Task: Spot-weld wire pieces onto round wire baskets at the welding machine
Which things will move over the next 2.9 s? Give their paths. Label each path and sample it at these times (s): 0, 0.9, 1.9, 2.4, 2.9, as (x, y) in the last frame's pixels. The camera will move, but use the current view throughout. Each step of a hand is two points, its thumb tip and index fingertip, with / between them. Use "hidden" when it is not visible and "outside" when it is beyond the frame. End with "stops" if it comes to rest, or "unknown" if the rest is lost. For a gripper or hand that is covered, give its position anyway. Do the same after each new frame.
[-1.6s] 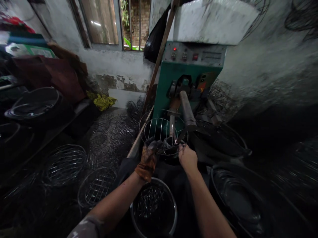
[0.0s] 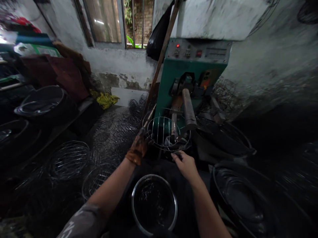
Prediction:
right hand: (173, 154)/(171, 155) (181, 149)/(181, 151) (184, 144)/(184, 145) (169, 152)/(170, 156) (169, 151)/(176, 149)

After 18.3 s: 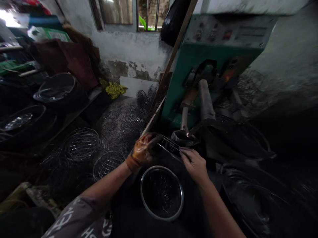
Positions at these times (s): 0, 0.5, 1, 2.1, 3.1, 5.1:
round wire basket: (171, 148) (180, 149) (183, 148) (188, 146) (187, 141) (180, 145)
left hand: (160, 155)/(161, 137) (168, 148)/(169, 142) unknown
right hand: (182, 154)/(177, 152) (187, 152)/(183, 152) (193, 148)/(191, 149) (197, 145)/(195, 145) (196, 141)/(195, 142) (197, 149)/(194, 149)

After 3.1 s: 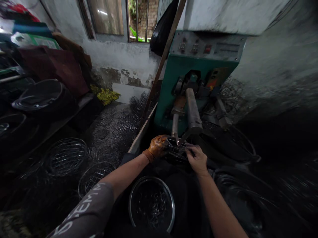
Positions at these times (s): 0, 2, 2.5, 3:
round wire basket: (177, 149) (171, 153) (168, 149) (169, 156)
right hand: (186, 149)/(185, 150) (187, 156)/(184, 156) (182, 151)/(178, 151) (186, 166)/(179, 163)

